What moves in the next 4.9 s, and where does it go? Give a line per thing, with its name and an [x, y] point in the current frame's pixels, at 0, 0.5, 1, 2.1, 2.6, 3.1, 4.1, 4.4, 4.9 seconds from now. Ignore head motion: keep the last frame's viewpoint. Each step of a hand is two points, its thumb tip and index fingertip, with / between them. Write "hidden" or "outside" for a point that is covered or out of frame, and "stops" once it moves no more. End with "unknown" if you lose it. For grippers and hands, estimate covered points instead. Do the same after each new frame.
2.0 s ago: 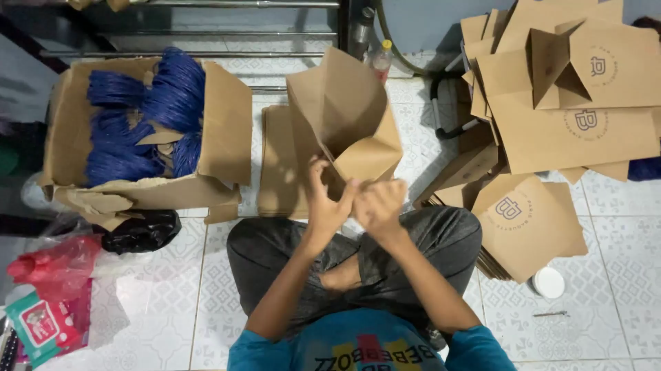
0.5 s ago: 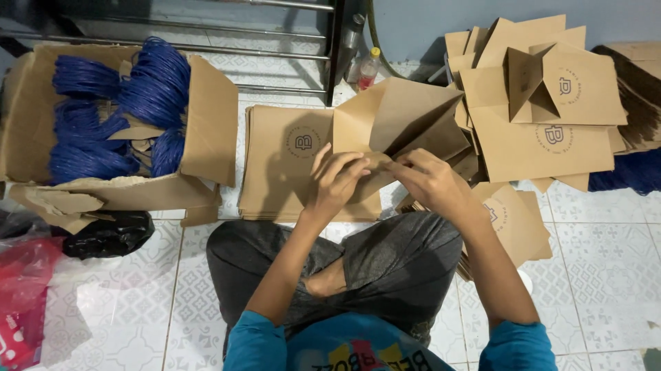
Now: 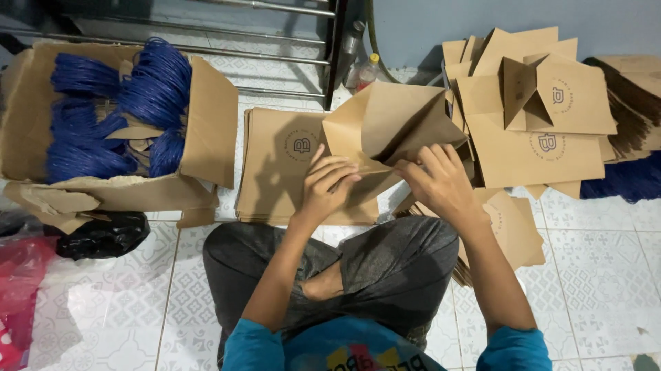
brown paper bag with logo: [390, 139] [401, 147] [396, 141] [373, 142] [381, 143] [378, 141] [364, 150] [355, 151] [353, 151]
left hand: [362, 176]/[357, 172] [357, 186]/[353, 187] [356, 190]/[353, 184] [340, 192]/[341, 193] [342, 184]/[347, 184] [322, 143]/[324, 128] [350, 179]/[341, 169] [339, 178]/[326, 159] [327, 162]/[322, 153]
right hand: [397, 168]/[401, 168] [360, 183]/[368, 184] [367, 185]/[378, 187] [383, 180]/[391, 182] [368, 187]/[379, 190] [396, 176]/[406, 172] [373, 186]/[372, 179] [373, 194]/[369, 182] [378, 173]/[381, 157]

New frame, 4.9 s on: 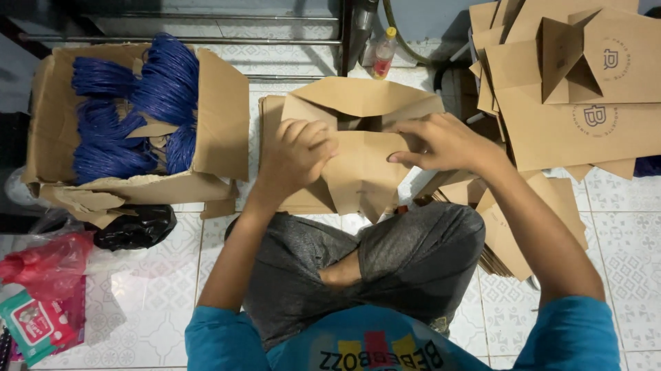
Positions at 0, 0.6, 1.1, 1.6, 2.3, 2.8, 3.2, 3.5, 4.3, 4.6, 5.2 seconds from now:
brown paper bag with logo: [364, 139] [370, 137] [375, 138] [380, 137] [386, 139] [379, 139] [380, 143] [378, 141] [376, 121] stops
left hand: [337, 152]/[331, 142] [355, 181]/[351, 162] [360, 184]/[355, 166] [362, 179]/[362, 169] [368, 192]/[368, 189] [363, 184]/[360, 182] [368, 190]/[360, 186] [360, 170]/[352, 139] [365, 167]/[367, 154] [365, 163]/[367, 158] [364, 164]/[335, 144]
right hand: [391, 162]/[394, 144] [386, 185]/[391, 177] [397, 182]/[400, 178] [401, 180]/[404, 177] [378, 193]/[378, 191] [411, 177]/[408, 175] [382, 183]/[382, 180] [417, 178]/[406, 178] [371, 165]/[370, 158] [371, 169]/[367, 167] [397, 170]/[399, 173]

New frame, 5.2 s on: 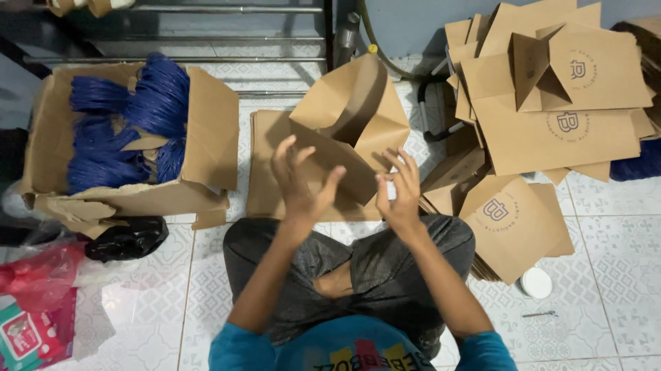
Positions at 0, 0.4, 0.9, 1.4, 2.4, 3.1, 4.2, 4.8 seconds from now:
brown paper bag with logo: [351, 129] [356, 159] [368, 129] [361, 124] [355, 128] [363, 128] [341, 171] [338, 182]
left hand: [344, 171]/[316, 151] [310, 151]/[306, 140] [364, 179]/[356, 159] [358, 174]/[358, 167] [339, 180]/[344, 175] [351, 183]/[343, 164] [362, 206]/[360, 156] [356, 211]/[357, 159]
right hand: [376, 176]/[378, 179] [368, 169]/[369, 150] [377, 177]/[373, 163] [379, 169]/[377, 167] [370, 171]/[388, 174] [381, 182]/[393, 185] [389, 171]/[390, 166] [384, 180]/[383, 177]

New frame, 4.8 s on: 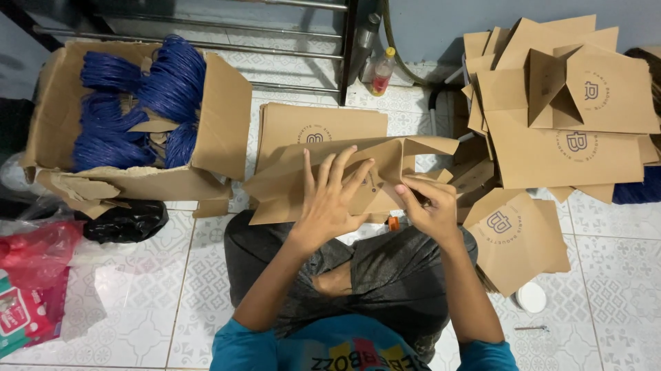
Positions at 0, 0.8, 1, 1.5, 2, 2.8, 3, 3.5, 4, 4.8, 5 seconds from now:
brown paper bag with logo: [351, 180] [354, 192] [355, 202] [358, 200] [352, 177] [335, 176] [337, 179] [337, 179] [329, 188] [337, 204] [337, 202]
left hand: [365, 211]/[373, 159] [363, 208]/[376, 171] [367, 202]/[378, 185] [370, 195]/[367, 199] [369, 188]/[373, 167] [338, 209]/[351, 171] [347, 206]/[358, 164] [352, 205]/[358, 164] [353, 211]/[355, 170] [358, 199]/[368, 175] [356, 198]/[368, 188]
right hand: [398, 183]/[397, 179] [373, 213]/[372, 199] [374, 204]/[379, 171] [380, 197]/[373, 192] [394, 181]/[395, 189] [452, 140]/[427, 138] [385, 187]/[393, 169] [378, 178]/[376, 174] [376, 185]/[371, 182] [364, 201]/[366, 183] [371, 204]/[370, 201]

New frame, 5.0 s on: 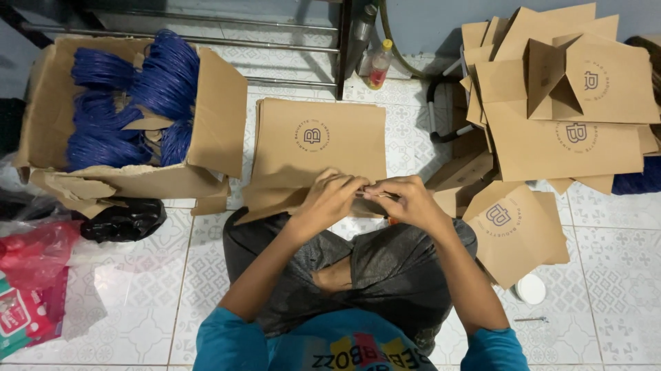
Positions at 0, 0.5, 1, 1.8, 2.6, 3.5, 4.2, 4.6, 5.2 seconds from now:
brown paper bag with logo: [336, 198] [331, 107] [328, 153] [328, 147] [329, 154] stops
left hand: [354, 193]/[366, 183] [332, 162]/[305, 139] [303, 187]/[308, 176] [306, 203]/[307, 181] [309, 168]/[292, 160] [316, 168]/[315, 161] [308, 181]/[315, 169] [308, 186]/[316, 182] [318, 191]/[322, 187]
right hand: [369, 199]/[368, 196] [421, 141]/[429, 129] [356, 201]/[350, 175] [360, 194]/[344, 173] [354, 158]/[359, 143] [342, 158]/[339, 139] [346, 169]/[335, 158] [339, 168]/[330, 161] [332, 192]/[337, 169]

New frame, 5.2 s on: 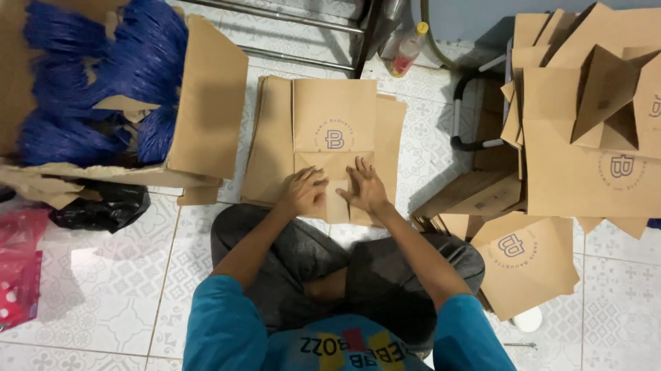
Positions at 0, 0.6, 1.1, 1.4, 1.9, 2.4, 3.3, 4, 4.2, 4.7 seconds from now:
brown paper bag with logo: [334, 149] [332, 145] [332, 140] [333, 138] [332, 139] [334, 140] [339, 142] [419, 187] [621, 123] [501, 99]
left hand: [322, 191]/[327, 186] [322, 195]/[312, 194] [319, 186]/[322, 173] [319, 189]/[322, 179] [312, 195]/[318, 177] [309, 190]/[320, 175] [311, 179]/[305, 156] [323, 243]/[332, 232] [334, 252]/[341, 233] [342, 243]/[341, 232]
right hand: [337, 192]/[346, 167] [356, 199]/[359, 191] [338, 192]/[352, 159] [319, 193]/[347, 156] [362, 184]/[371, 188] [369, 183]/[365, 171] [347, 175]/[381, 153] [415, 235]/[464, 214] [605, 166]/[620, 170] [374, 249]/[376, 235]

